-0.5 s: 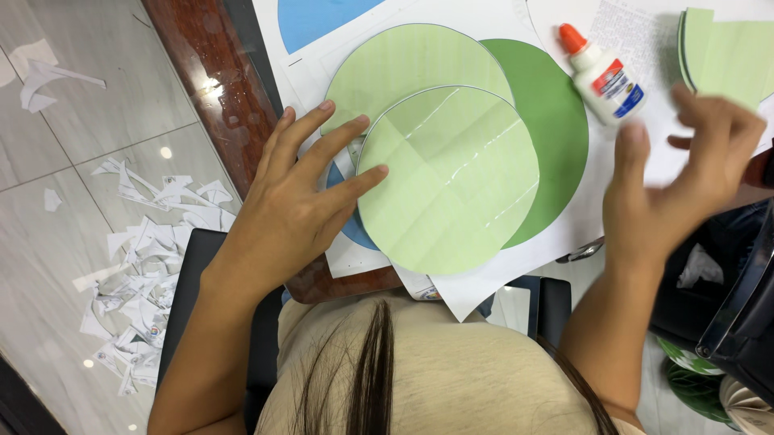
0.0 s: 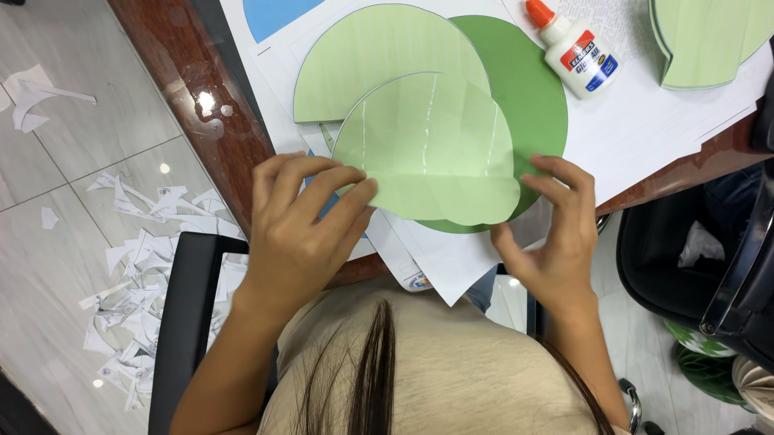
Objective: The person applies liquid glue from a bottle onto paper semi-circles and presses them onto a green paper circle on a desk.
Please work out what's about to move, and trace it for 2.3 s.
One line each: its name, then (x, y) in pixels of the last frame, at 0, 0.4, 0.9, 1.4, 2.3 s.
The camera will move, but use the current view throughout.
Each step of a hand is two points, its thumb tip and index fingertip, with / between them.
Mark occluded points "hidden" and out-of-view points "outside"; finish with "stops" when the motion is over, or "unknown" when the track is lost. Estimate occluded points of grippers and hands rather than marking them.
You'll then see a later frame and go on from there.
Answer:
light green folded paper circle: (426, 150) (434, 129) (429, 125) (425, 118) (410, 121)
left hand: (369, 205)/(368, 185) (368, 168)/(358, 125) (358, 160)/(367, 109) (487, 230)/(474, 158) (473, 165)/(478, 111)
right hand: (499, 217)/(528, 177) (502, 160)/(535, 152) (491, 154)/(528, 144) (507, 183)/(496, 155) (512, 175)/(497, 143)

